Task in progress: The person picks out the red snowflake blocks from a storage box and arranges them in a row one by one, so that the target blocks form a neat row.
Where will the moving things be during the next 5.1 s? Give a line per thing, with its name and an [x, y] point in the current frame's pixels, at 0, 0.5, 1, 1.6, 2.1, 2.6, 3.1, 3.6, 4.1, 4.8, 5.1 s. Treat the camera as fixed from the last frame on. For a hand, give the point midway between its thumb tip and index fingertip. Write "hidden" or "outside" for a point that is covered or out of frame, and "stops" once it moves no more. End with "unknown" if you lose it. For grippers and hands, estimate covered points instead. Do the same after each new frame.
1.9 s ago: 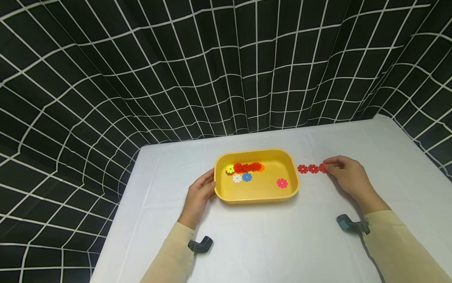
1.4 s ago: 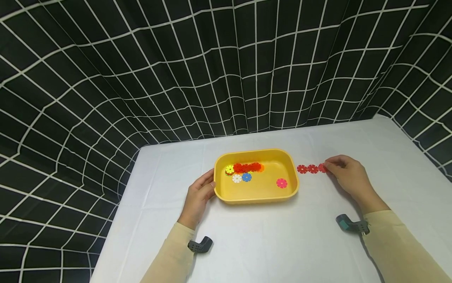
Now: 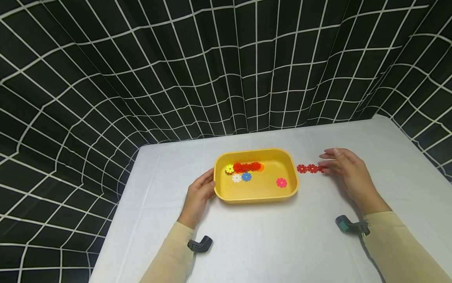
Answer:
right hand: [333, 151] [328, 150] [321, 151] [306, 151] [283, 151] [266, 148] [259, 154] [257, 163] [258, 169] [263, 166] [263, 163]

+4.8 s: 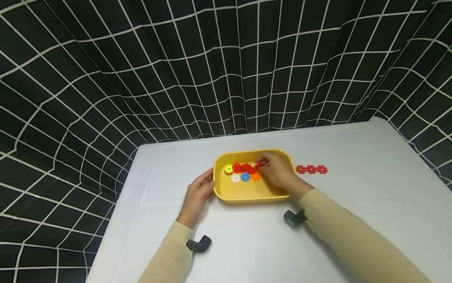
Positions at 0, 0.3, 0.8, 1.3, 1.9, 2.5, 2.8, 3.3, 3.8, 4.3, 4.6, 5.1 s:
red snowflake block: [259, 165] [258, 163] [258, 162] [257, 162] [261, 159] [271, 161] [277, 162] [287, 161] [302, 160] [323, 160] [331, 161] [334, 167]
right hand: [262, 166] [263, 164] [261, 163] [260, 162] [265, 158] [275, 158] [281, 160] [291, 160] [308, 157] [328, 158] [335, 158] [341, 162]

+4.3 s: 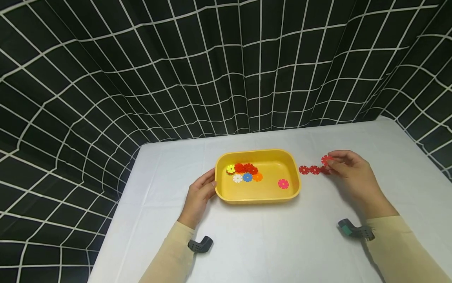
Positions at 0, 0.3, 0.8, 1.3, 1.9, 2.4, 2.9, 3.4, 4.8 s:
red snowflake block: [327, 160] [335, 161] [339, 168] stops
right hand: [332, 158] [340, 158] [345, 163] [344, 165] [345, 164] [348, 163] [348, 164] [347, 160] [321, 155]

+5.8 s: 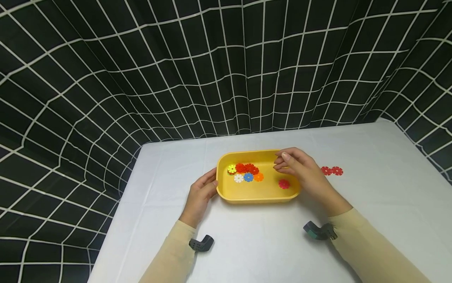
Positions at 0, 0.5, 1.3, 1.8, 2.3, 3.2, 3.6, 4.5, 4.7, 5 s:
red snowflake block: [254, 171] [254, 171] [254, 171] [254, 171] [254, 170] [255, 169] [253, 168] [252, 165] [254, 163] [260, 160]
right hand: [284, 156] [270, 153] [256, 154] [254, 163] [257, 170] [258, 171] [258, 167] [258, 163] [259, 162] [266, 158]

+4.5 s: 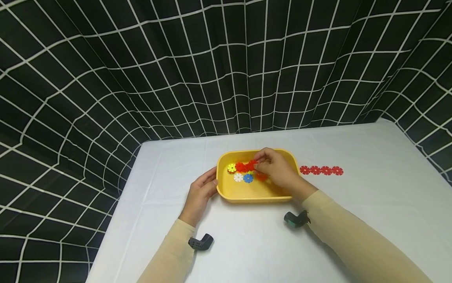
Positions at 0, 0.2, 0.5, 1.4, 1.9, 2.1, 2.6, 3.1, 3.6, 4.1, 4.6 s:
red snowflake block: [253, 164] [254, 162] [261, 160] [280, 163] [295, 164] [301, 164] [313, 165] [324, 164] [336, 163] [349, 166] [350, 170]
right hand: [259, 163] [260, 161] [266, 158] [286, 160] [301, 162] [307, 162] [320, 163] [331, 163] [341, 162] [354, 163] [358, 167]

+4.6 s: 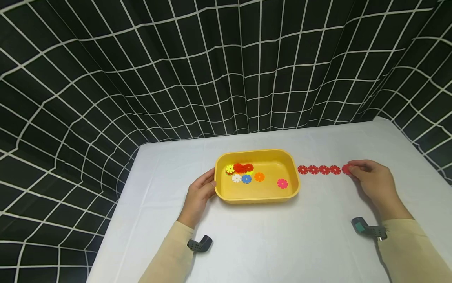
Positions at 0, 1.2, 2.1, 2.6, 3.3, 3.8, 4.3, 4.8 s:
right hand: [356, 165] [356, 164] [360, 157] [359, 152] [348, 151] [336, 151] [319, 154] [297, 153]

